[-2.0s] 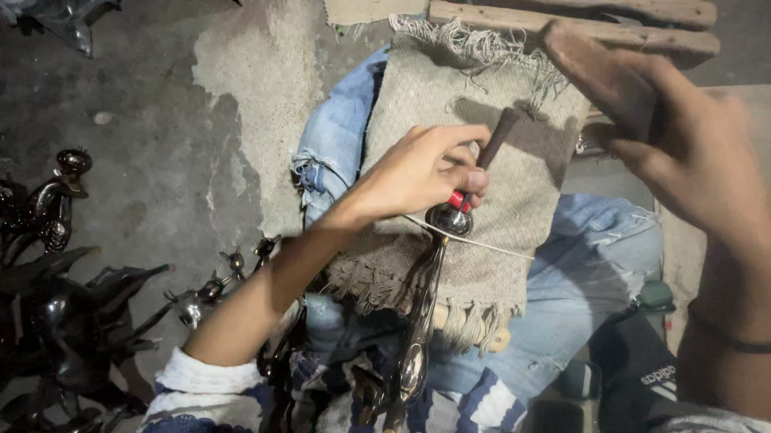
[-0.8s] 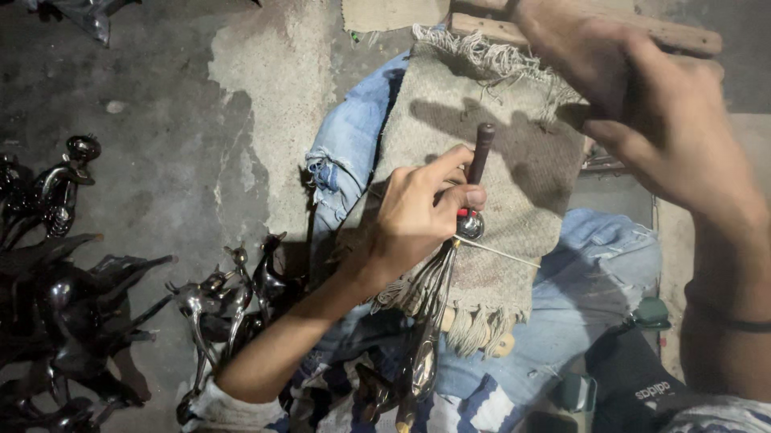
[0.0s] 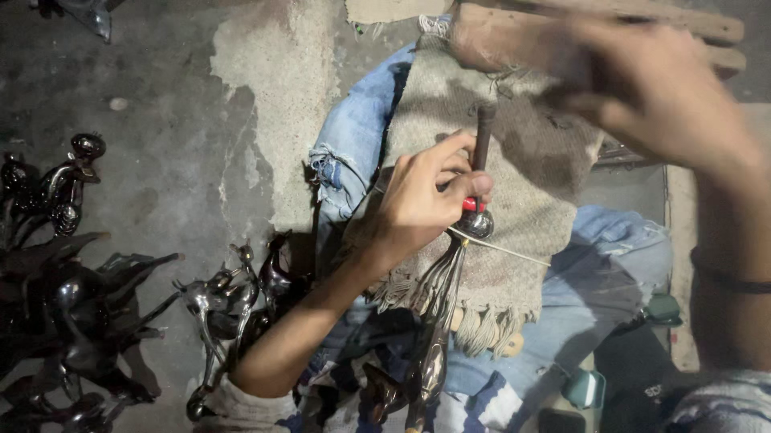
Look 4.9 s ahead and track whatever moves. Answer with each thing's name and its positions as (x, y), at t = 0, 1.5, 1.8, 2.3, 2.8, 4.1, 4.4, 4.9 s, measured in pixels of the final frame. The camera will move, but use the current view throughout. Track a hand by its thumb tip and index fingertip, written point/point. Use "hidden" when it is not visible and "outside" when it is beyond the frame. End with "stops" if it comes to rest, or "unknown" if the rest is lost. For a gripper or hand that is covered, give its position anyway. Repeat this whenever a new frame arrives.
wooden mallet stick: (542, 51) (557, 43) (558, 33) (591, 32) (561, 51) (525, 65) (536, 53) (578, 51)
metal chisel: (481, 150) (471, 153) (465, 158) (446, 141) (470, 161) (454, 159) (469, 158) (476, 156)
left hand: (486, 177)/(486, 164) (479, 178)/(478, 173) (478, 180)/(476, 176) (465, 161)/(464, 160) (484, 184)/(478, 182) (469, 178)/(463, 180) (479, 181)/(476, 178) (486, 180)/(482, 180)
right hand: (558, 105)/(570, 63) (551, 99)/(566, 38) (566, 89)/(558, 0) (572, 85)/outside (550, 97)/(556, 18) (542, 103)/(542, 34) (568, 97)/(542, 35) (578, 102)/(586, 24)

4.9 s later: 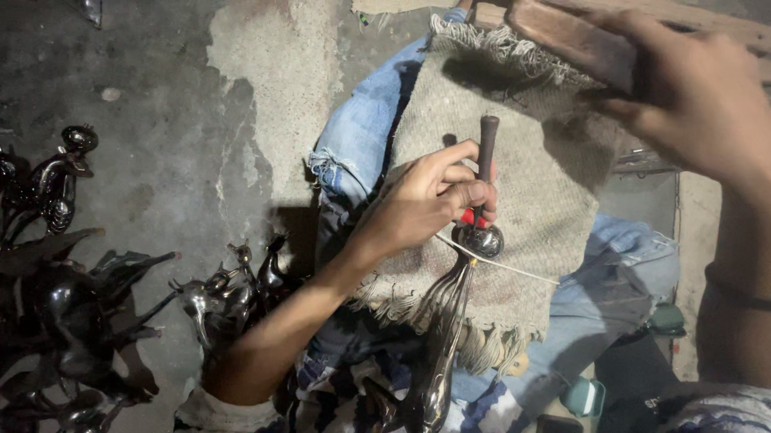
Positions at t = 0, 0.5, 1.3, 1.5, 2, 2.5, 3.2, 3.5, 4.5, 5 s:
wooden mallet stick: (596, 54) (567, 108) (572, 49) (583, 42) (531, 83) (592, 122) (739, 247) (753, 247) (767, 292) (618, 304)
metal chisel: (484, 162) (483, 164) (476, 162) (469, 163) (454, 160) (427, 143) (334, 279) (344, 284) (477, 226) (290, 259)
dark metal deer figurine on a ball: (442, 343) (442, 343) (442, 343) (442, 343) (442, 343) (442, 343) (442, 343) (418, 327) (466, 237) (445, 220)
left hand: (494, 188)/(489, 187) (490, 184)/(488, 186) (482, 187)/(480, 183) (478, 186)/(476, 179) (465, 185)/(461, 181) (451, 166)/(443, 150) (380, 307)/(375, 282) (399, 333)/(360, 298) (435, 231)/(468, 213) (351, 262)/(312, 226)
right hand: (593, 107)/(607, 26) (581, 155)/(567, 88) (569, 96)/(564, 14) (555, 90)/(574, 24) (564, 111)/(543, 75) (568, 141)/(566, 53) (692, 162)/outside (703, 159)/outside (718, 228)/outside (548, 268)/(556, 275)

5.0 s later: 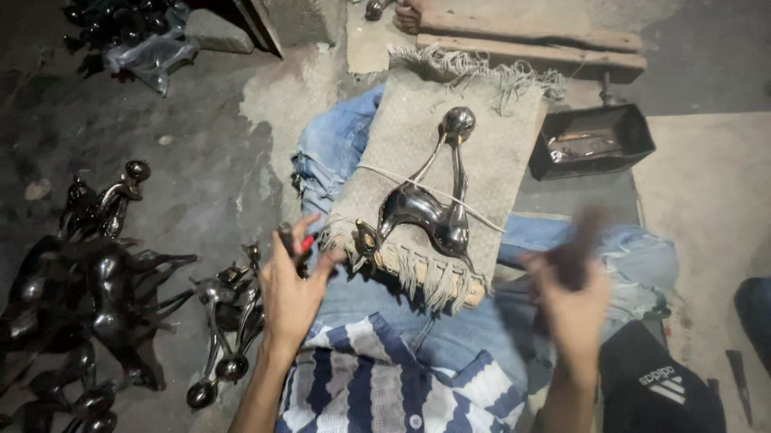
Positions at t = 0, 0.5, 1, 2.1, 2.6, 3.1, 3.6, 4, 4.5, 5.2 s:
wooden mallet stick: (576, 255) (534, 265) (573, 311) (501, 258) (571, 271) (504, 353) stops
metal chisel: (290, 244) (327, 248) (269, 257) (350, 274) (339, 257) (321, 253) (333, 257) (354, 275) (413, 171) (449, 166)
dark metal deer figurine on a ball: (424, 209) (436, 211) (433, 245) (439, 231) (433, 224) (429, 221) (437, 224) stops
board covered with fringed cloth: (440, 174) (441, 175) (427, 192) (427, 183) stops
metal divider compass: hidden hidden hidden hidden hidden hidden hidden hidden (594, 275) (521, 228)
white string: (429, 189) (422, 188) (410, 212) (414, 204) (414, 204) (414, 204) (414, 204) (414, 204) (414, 204) (433, 194)
left hand: (344, 249)/(310, 217) (337, 237)/(334, 234) (319, 256)/(307, 267) (391, 278)/(378, 252) (373, 268)/(371, 243) (364, 261)/(353, 237) (373, 266)/(366, 245) (391, 273)/(390, 250) (417, 215)/(420, 175) (448, 200)/(453, 172)
right hand: (530, 258)/(540, 267) (508, 277)/(517, 275) (520, 332)/(550, 318) (492, 283)/(510, 265) (547, 284)/(577, 270) (607, 353)/(618, 346) (584, 335)/(586, 315) (600, 330)/(609, 322) (560, 272)/(588, 252) (512, 240)/(517, 230)

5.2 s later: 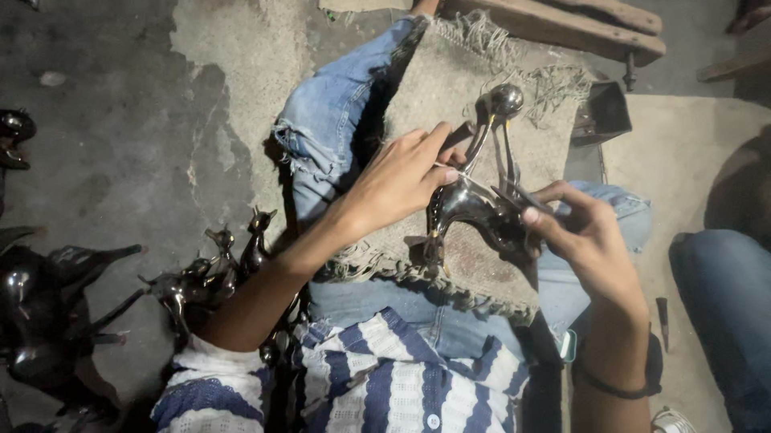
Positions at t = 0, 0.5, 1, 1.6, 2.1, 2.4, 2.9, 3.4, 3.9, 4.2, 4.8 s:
metal chisel: (453, 138) (447, 129) (437, 114) (462, 148) (462, 147) (463, 146) (458, 144) (460, 149) (461, 149) (377, 128) (365, 133)
metal divider compass: (530, 207) (552, 213) (530, 196) (524, 197) (523, 194) (522, 191) (499, 170) (505, 170) (498, 168) (495, 165) (507, 154)
white string: (464, 176) (479, 183) (468, 162) (472, 162) (472, 161) (473, 162) (468, 158) (470, 163) (418, 136) (450, 149) (449, 149)
left hand: (452, 176)/(455, 145) (460, 166)/(457, 138) (441, 148)/(441, 130) (481, 215)/(455, 155) (484, 205)/(455, 157) (485, 205)/(454, 159) (482, 200)/(450, 155) (478, 200)/(449, 159) (475, 198)/(446, 158) (424, 143)/(416, 144) (413, 142)/(403, 137)
right hand: (523, 219)/(524, 208) (533, 230)/(538, 187) (521, 207)/(516, 185) (518, 212)/(510, 183) (513, 211)/(508, 186) (516, 206)/(508, 180) (493, 196)/(491, 152) (492, 195)/(481, 151) (492, 191)/(483, 153) (499, 189)/(489, 155) (510, 185)/(495, 134)

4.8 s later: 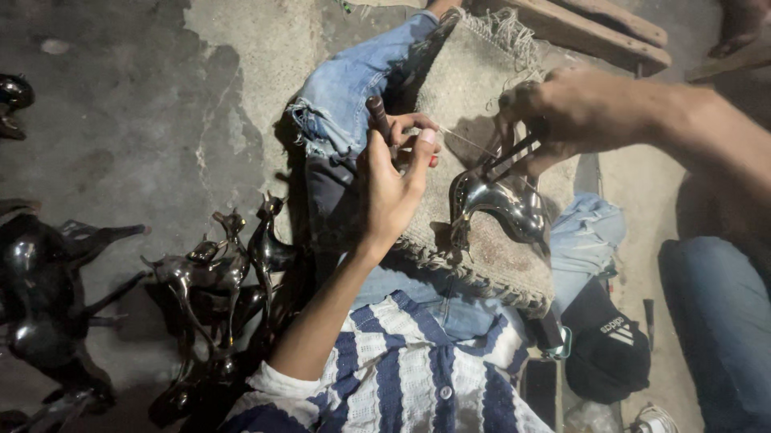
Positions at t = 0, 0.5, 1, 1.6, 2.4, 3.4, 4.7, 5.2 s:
metal chisel: (381, 123) (390, 118) (396, 118) (365, 126) (465, 140) (439, 160) (381, 143) (362, 136)
dark metal deer figurine on a ball: (496, 198) (496, 198) (496, 198) (496, 198) (480, 188) (491, 195) stops
metal divider compass: (516, 152) (531, 159) (519, 155) hidden hidden (504, 184) (586, 186) (583, 259)
white string: (467, 142) (474, 143) (478, 144) (464, 138) (486, 150) (465, 148) (474, 154) (490, 158)
left hand: (428, 135)/(417, 129) (435, 135)/(421, 134) (442, 132)/(423, 139) (414, 128)/(404, 121) (444, 170)/(456, 150) (428, 176)/(452, 155) (412, 155)/(403, 163) (403, 148)/(384, 157)
right hand: (519, 182)/(504, 132) (522, 184)/(519, 153) (517, 181)/(555, 151) (495, 171)/(506, 134) (506, 252)/(482, 223) (497, 198)/(483, 171) (569, 185)/(587, 162) (561, 266)/(578, 242)

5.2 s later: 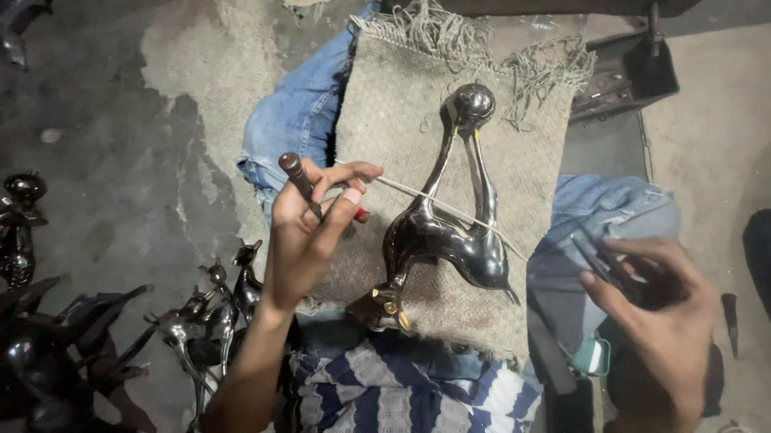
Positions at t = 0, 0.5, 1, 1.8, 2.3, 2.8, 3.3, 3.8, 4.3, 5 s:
metal chisel: (302, 184) (331, 178) (404, 172) (428, 179) (422, 178) (432, 180) (432, 210) (435, 244) (395, 247) (387, 275)
dark metal deer figurine on a ball: (446, 238) (446, 238) (449, 236) (457, 232) (457, 232) (462, 241) (453, 220) (453, 236) (443, 243) (450, 248)
metal divider compass: (614, 271) (597, 263) (554, 217) (549, 208) (532, 208) hidden hidden hidden hidden (543, 292)
left hand: (352, 186)/(334, 200) (380, 191)/(354, 202) (432, 208)/(423, 173) (441, 206)/(423, 184) (437, 200)/(419, 182) (426, 202)/(424, 179) (413, 197)/(428, 183) (402, 218)/(467, 199) (363, 227)/(452, 211) (392, 235)/(446, 228)
right hand: (586, 280)/(607, 249) (583, 282)/(589, 253) (562, 245)/(580, 212) (542, 229)/(554, 186) (539, 225)/(593, 207) (521, 210)/(510, 186) (485, 274)/(523, 277) (492, 254)/(533, 234) (569, 309)/(573, 284) (562, 309)/(563, 291)

